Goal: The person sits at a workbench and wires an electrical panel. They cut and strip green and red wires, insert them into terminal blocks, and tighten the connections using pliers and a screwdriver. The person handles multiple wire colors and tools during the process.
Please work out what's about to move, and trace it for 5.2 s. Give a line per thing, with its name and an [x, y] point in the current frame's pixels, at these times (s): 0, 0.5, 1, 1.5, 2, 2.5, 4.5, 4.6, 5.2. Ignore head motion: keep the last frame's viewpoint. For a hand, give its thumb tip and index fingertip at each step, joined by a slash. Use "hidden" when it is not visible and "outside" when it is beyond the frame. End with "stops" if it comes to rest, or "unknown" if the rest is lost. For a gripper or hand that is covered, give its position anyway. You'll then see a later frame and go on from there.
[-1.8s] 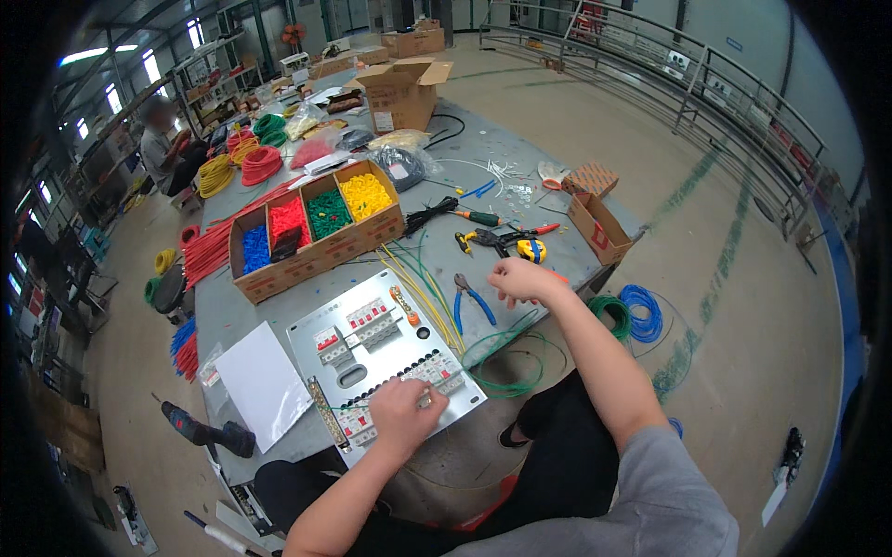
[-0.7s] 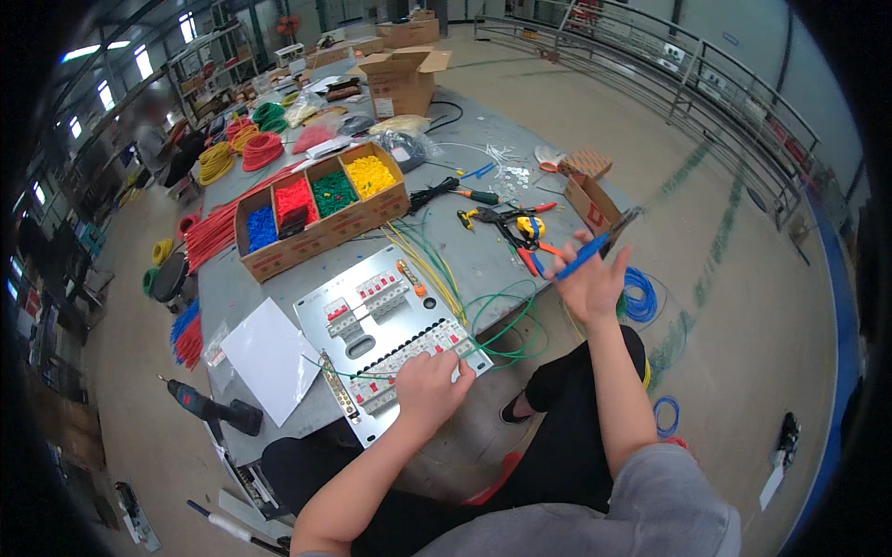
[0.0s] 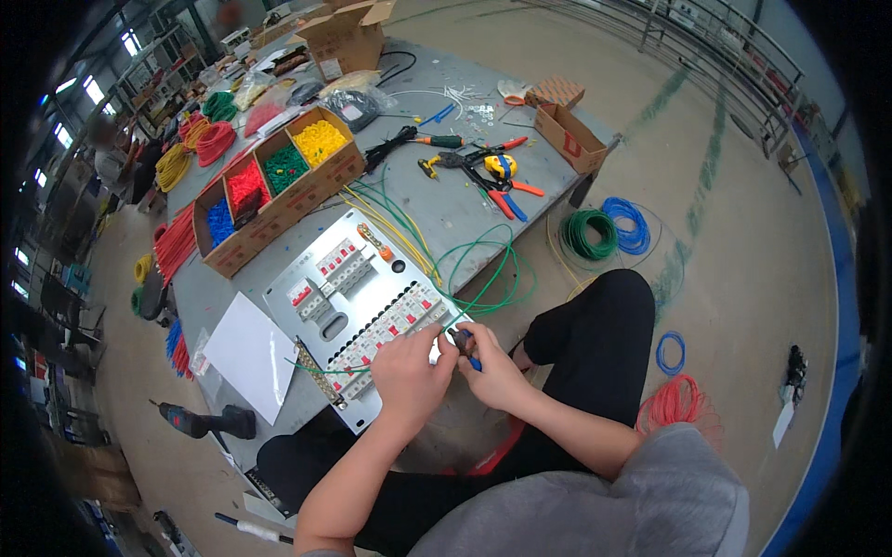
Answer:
blue-handled cutting pliers: [466, 347] [475, 348] [509, 335] [602, 274] [504, 208] [471, 228] [469, 218] stops
long looped green wire: [481, 272] [482, 271] [508, 288] stops
short green wire piece: hidden hidden [389, 362] [431, 328] [290, 315] [285, 313] hidden hidden hidden
red wire coil: [676, 407] [676, 407] [676, 407] [676, 407] [676, 407] [676, 407] [664, 411] [666, 412] [663, 446]
left hand: [443, 339]/[438, 331] [457, 344]/[453, 337] [465, 357]/[462, 354] [363, 329]/[357, 340] [297, 313]/[300, 326] [298, 308]/[295, 316] [349, 311]/[339, 307] [347, 312]/[338, 308] [354, 309]/[342, 303]
right hand: [461, 362]/[463, 328] [463, 355]/[470, 337] [488, 340]/[482, 352] [591, 260]/[589, 278] [498, 215]/[501, 229] [477, 241]/[488, 229] [646, 408]/[658, 412] [647, 408]/[658, 412] [670, 446]/[659, 452]

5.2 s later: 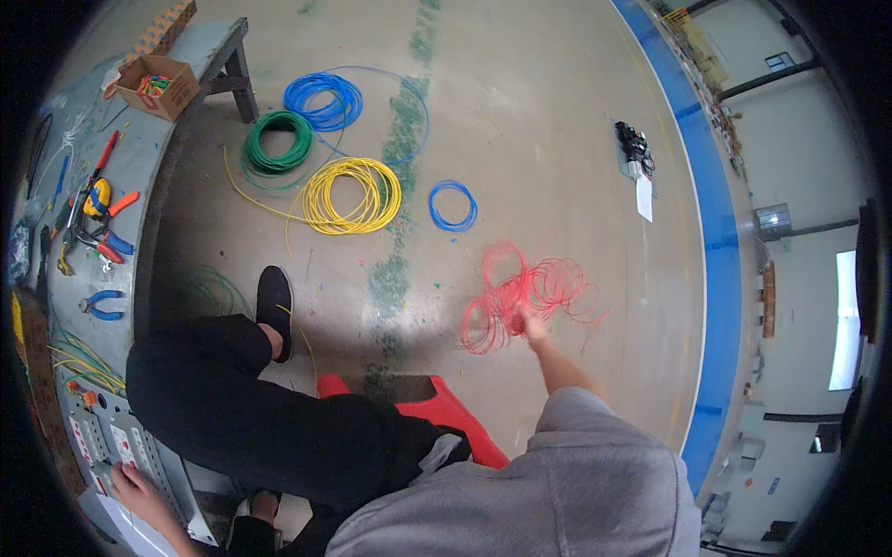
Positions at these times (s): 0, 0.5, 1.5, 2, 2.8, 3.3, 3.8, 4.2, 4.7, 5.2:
red wire coil: [514, 297] [475, 315] [456, 341] [462, 336] [459, 329] [493, 315] [562, 276] [646, 207] [704, 172] [780, 174]
left hand: [123, 465]/[119, 462] [123, 466]/[118, 462] [124, 471]/[120, 468] [123, 462]/[123, 462] [124, 460]/[122, 459] [128, 468]/[126, 467] [127, 459]/[125, 460] [127, 458]/[126, 460] [165, 491]/[148, 489] [409, 304]/[385, 281]
right hand: [518, 303]/[511, 313] [460, 349]/[460, 336] [442, 382]/[451, 363] [424, 349]/[441, 347] [438, 320]/[440, 323] [505, 314]/[503, 311] [567, 262]/[566, 273] [673, 204]/[673, 223] [785, 222]/[769, 235] [862, 271]/[851, 279]

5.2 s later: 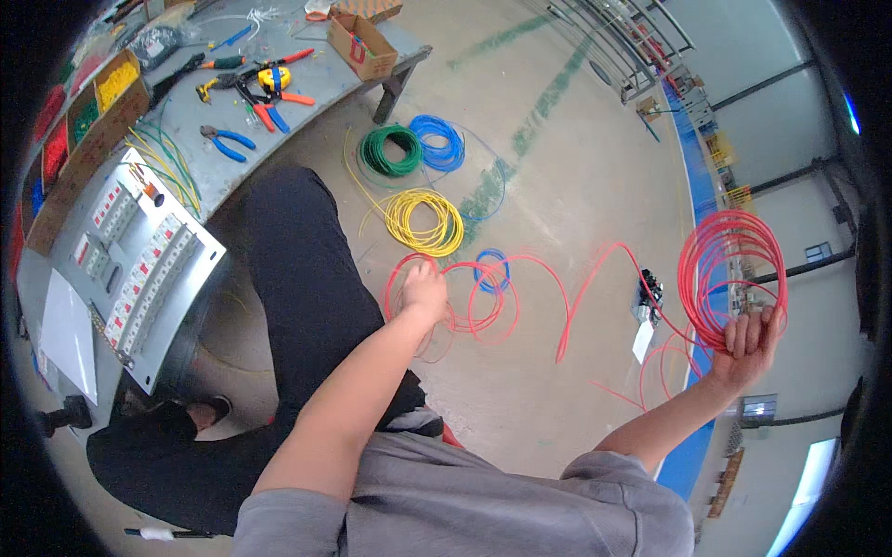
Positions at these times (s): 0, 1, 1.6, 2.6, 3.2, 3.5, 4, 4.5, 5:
red wire coil: [732, 280] [791, 294] [720, 272] [461, 265] [492, 280] [536, 279] [519, 273] [502, 268] [495, 283]
left hand: [443, 305]/[434, 281] [472, 363]/[451, 339] [455, 285]/[456, 287] [453, 285]/[450, 281] [438, 280]/[435, 268] [433, 271]/[429, 262] [438, 281]/[436, 271] [452, 300]/[459, 292] [449, 316]/[461, 304]
right hand: [780, 315]/[768, 318] [827, 354]/[816, 362] [769, 307]/[757, 295] [485, 276]/[478, 269] [499, 273]/[494, 283] [536, 275]/[528, 289] [527, 270]/[515, 290] [497, 264]/[495, 262] [494, 280]/[492, 277]

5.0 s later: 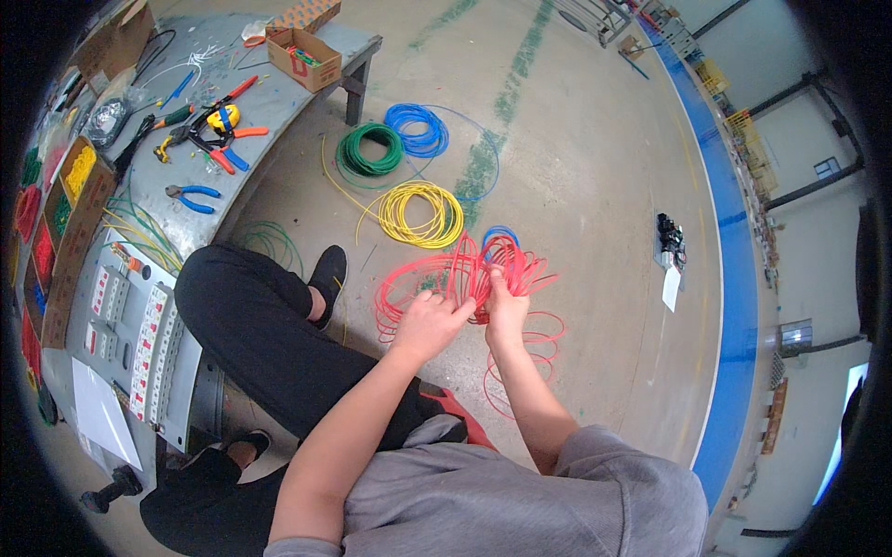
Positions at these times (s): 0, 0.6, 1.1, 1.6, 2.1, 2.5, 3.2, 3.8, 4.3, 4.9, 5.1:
red wire coil: [498, 273] [566, 248] [537, 245] [559, 220] [539, 225] [528, 225] [487, 248] [520, 234] [533, 229] stops
left hand: [455, 318]/[466, 303] [445, 286]/[434, 291] [454, 296]/[437, 301] [469, 293]/[476, 302] [470, 288]/[466, 287] [448, 272]/[439, 277] [455, 271]/[440, 267] [446, 261]/[456, 288] [432, 259]/[437, 288] [445, 271]/[439, 288] [449, 277]/[434, 285]
right hand: [497, 269]/[494, 266] [577, 246]/[569, 235] [576, 248]/[567, 243] [597, 244]/[591, 241] [595, 241]/[589, 236] [583, 236]/[573, 235] [472, 271]/[472, 263] [523, 248]/[536, 250] [553, 240]/[558, 240] [542, 245]/[555, 248] [533, 254]/[550, 254]

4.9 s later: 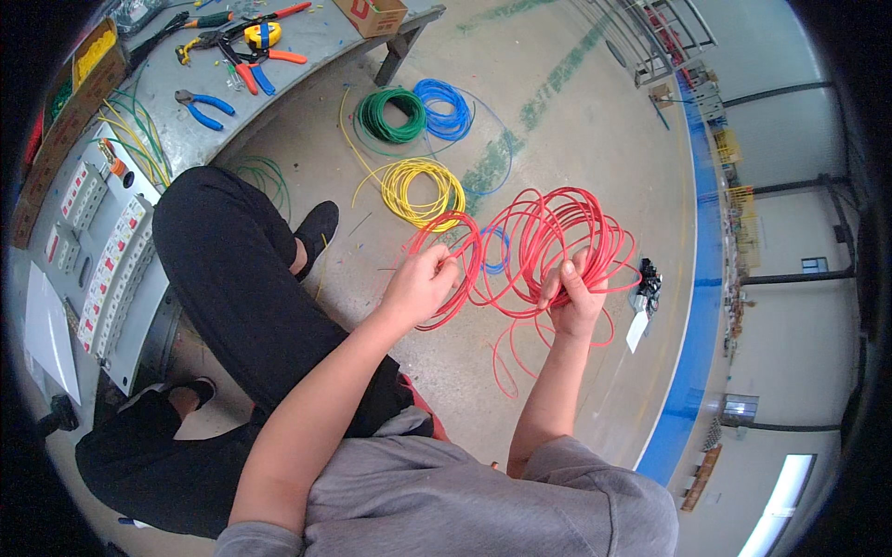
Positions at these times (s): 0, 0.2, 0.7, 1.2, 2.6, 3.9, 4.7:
red wire coil: [566, 245] [559, 244] [530, 248] [554, 243] [551, 238] [527, 237] [526, 234]
left hand: [456, 261]/[445, 276] [456, 268]/[438, 271] [437, 251]/[430, 242] [449, 276]/[444, 267] [455, 263]/[459, 223] [449, 261]/[435, 264] [427, 240]/[417, 239]
right hand: [567, 262]/[576, 269] [558, 269]/[571, 273] [509, 280]/[527, 286] [566, 262]/[571, 269] [556, 271]/[571, 275] [537, 243]/[547, 248] [510, 270]/[522, 264]

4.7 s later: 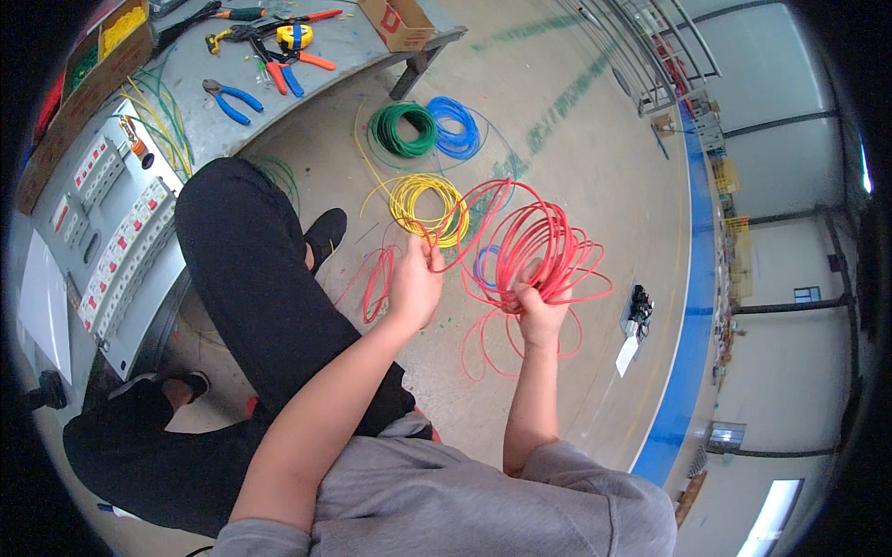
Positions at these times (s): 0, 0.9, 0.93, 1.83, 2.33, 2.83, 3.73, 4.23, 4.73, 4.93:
red wire coil: [535, 253] [524, 255] [529, 254] [549, 258] [547, 290] [588, 286] [570, 288] [543, 267] [577, 276] [581, 285]
left hand: [440, 253]/[430, 251] [450, 277]/[437, 255] [449, 274]/[436, 254] [460, 288]/[444, 290] [416, 221]/[401, 228] [463, 279]/[444, 285] [427, 231]/[418, 242] [460, 275]/[438, 285] [441, 282]/[424, 294] [436, 262]/[419, 277]
right hand: [520, 286]/[531, 281] [527, 276]/[542, 279] [533, 275]/[547, 280] [506, 268]/[514, 276] [523, 317]/[530, 311] [599, 333]/[610, 326] [571, 331]/[584, 323] [523, 281]/[529, 272] [597, 283]/[597, 289] [601, 298]/[606, 293]

